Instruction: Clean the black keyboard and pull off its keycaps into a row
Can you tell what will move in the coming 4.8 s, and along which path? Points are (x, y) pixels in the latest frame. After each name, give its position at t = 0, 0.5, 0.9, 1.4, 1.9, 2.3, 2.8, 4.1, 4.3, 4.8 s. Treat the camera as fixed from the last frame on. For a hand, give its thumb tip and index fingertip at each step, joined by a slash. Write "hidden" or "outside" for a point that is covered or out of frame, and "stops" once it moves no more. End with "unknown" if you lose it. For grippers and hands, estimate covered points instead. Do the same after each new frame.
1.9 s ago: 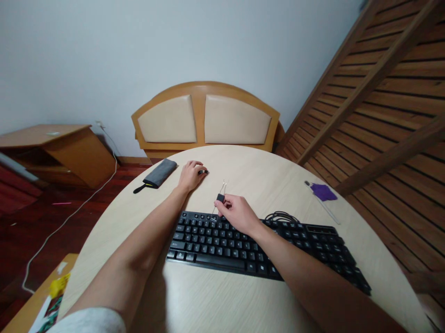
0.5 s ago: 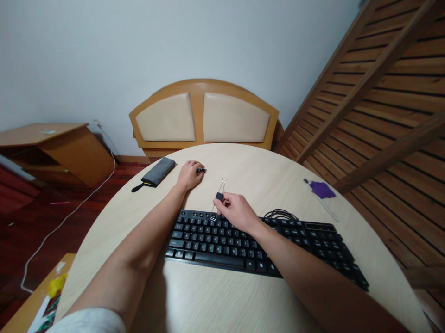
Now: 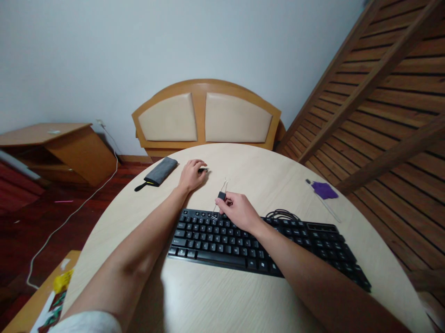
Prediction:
black wire keycap puller: (222, 196) (225, 191) (229, 186) (222, 193) (218, 196) (218, 198) (214, 203) (223, 192) stops
left hand: (205, 171)/(208, 167) (214, 198)/(216, 197) (211, 205)/(216, 203) (206, 204)/(210, 205) (208, 206)/(210, 207) (208, 206)/(210, 207) (208, 206)/(209, 207) (215, 213)/(213, 208) (214, 213)/(212, 206) (215, 214)/(219, 210)
right hand: (216, 200)/(219, 209) (219, 195)/(220, 203) (222, 191)/(229, 202) (217, 196)/(218, 203) (214, 200)/(221, 210) (213, 202)/(221, 211) (211, 207)/(218, 213) (217, 197)/(216, 205) stops

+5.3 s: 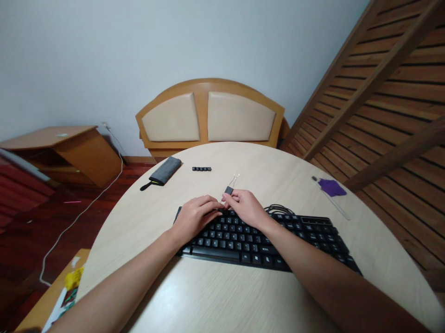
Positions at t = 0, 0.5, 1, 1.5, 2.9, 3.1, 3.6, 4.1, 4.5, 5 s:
black wire keycap puller: (229, 191) (228, 191) (228, 192) (227, 192) (228, 186) (225, 189) (214, 192) (212, 193) (219, 201) (220, 202)
black keycap: (222, 210) (213, 175) (215, 169) stops
left hand: (221, 213)/(225, 209) (214, 178)/(213, 175) (215, 171)/(216, 168) (213, 170)/(214, 167) (218, 182)/(227, 189) (223, 194)/(228, 197) (218, 196)/(216, 199) (216, 197)/(215, 201) (221, 205)/(222, 207) (220, 206)/(222, 207)
right hand: (221, 195)/(221, 202) (222, 195)/(222, 204) (220, 196)/(223, 206) (221, 196)/(221, 205) (224, 190)/(223, 200) (222, 194)/(227, 206) (223, 202)/(221, 207) (228, 207)/(221, 210) (227, 209)/(222, 212) (227, 215)/(224, 213)

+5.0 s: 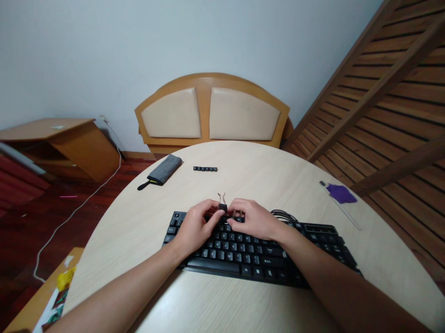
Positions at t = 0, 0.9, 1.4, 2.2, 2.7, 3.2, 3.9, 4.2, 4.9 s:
black wire keycap puller: (223, 207) (222, 205) (219, 202) (215, 197) (214, 197) (217, 199) stops
black keycap: hidden hidden hidden (226, 217) (231, 199) (224, 169) (222, 169) stops
left hand: (223, 212)/(225, 213) (223, 208)/(223, 211) (221, 205)/(220, 208) (220, 202)/(214, 206) (219, 201)/(215, 206) (220, 203)/(217, 209) stops
right hand: (230, 221)/(227, 219) (224, 220)/(226, 220) (224, 219)/(225, 217) (224, 222)/(221, 216) (230, 203)/(228, 195) (226, 174)/(223, 170) (221, 172)/(220, 168) stops

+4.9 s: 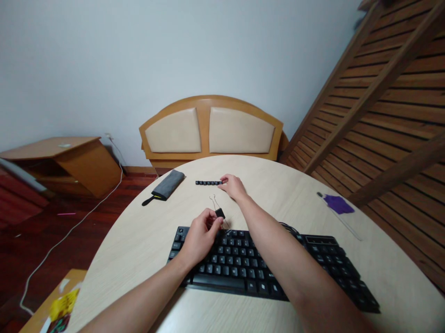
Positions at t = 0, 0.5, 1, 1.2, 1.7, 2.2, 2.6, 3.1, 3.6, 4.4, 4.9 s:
black wire keycap puller: (220, 214) (220, 213) (222, 213) (222, 214) (230, 223) (229, 221) (226, 217) stops
black keycap: hidden hidden hidden hidden hidden hidden (238, 234) (237, 234) (238, 240) (233, 182) (227, 181)
left hand: (223, 217)/(219, 223) (224, 216)/(222, 219) (225, 219)/(223, 219) (226, 219)/(225, 221) (232, 228)/(232, 231) (230, 226)/(228, 229) (229, 221)/(225, 225) stops
right hand: (219, 186)/(220, 181) (233, 204)/(232, 192) (237, 243)/(233, 232) (237, 242)/(234, 233) (239, 237)/(233, 232) (236, 235)/(235, 233) (237, 236)/(234, 232) (237, 240)/(232, 228) (236, 244)/(233, 237) (234, 183)/(231, 181) (229, 183)/(228, 180)

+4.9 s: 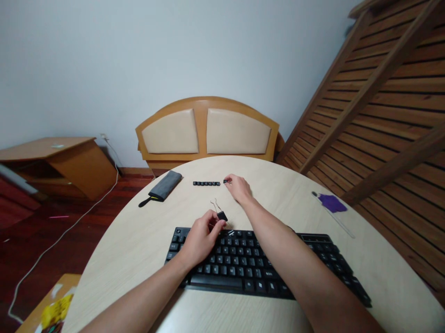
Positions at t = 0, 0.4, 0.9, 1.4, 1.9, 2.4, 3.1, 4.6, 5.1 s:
black wire keycap puller: (222, 216) (222, 216) (222, 215) (222, 216) (222, 215) (224, 218) (221, 216) (231, 229) (227, 224)
black keyboard: (257, 263) (257, 263) (257, 263) (257, 263) (257, 263) (252, 264) (248, 267) stops
left hand: (224, 220)/(222, 226) (224, 220)/(221, 226) (224, 220)/(221, 226) (224, 220)/(222, 225) (224, 220)/(221, 225) (226, 223)/(223, 226) (224, 222)/(224, 225) (231, 233)/(233, 235) (228, 227)/(226, 233)
right hand: (226, 183)/(225, 181) (224, 185)/(222, 183) (222, 185)/(222, 183) (222, 186)/(224, 178) (239, 215)/(236, 208) (241, 240)/(239, 233) (235, 243)/(233, 235) stops

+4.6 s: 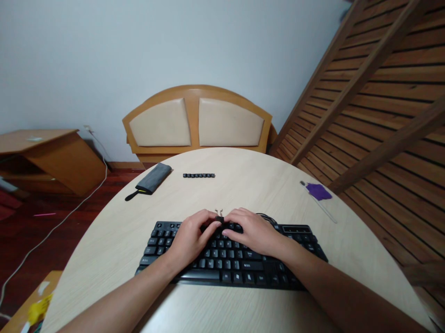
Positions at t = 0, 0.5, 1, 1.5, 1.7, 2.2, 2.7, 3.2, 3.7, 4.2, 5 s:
black wire keycap puller: (220, 219) (216, 214) (216, 214) (216, 213) (215, 213) (215, 214) (210, 208) stops
black keycap: hidden hidden hidden hidden hidden hidden (222, 222) (221, 227) (222, 230) (225, 197) (220, 174)
left hand: (219, 223)/(221, 224) (216, 217)/(215, 223) (216, 217)/(215, 222) (216, 217)/(215, 222) (216, 217)/(214, 221) (215, 217)/(214, 221) (215, 212)/(209, 216) (214, 213)/(210, 218) (215, 214)/(212, 219) stops
right hand: (223, 232)/(221, 225) (223, 229)/(221, 225) (222, 228)/(221, 225) (223, 228)/(222, 226) (222, 228)/(222, 226) (222, 228)/(222, 226) (225, 224)/(219, 219) (223, 232)/(216, 225) (223, 235)/(217, 229) (226, 200)/(223, 195) (221, 176)/(220, 173)

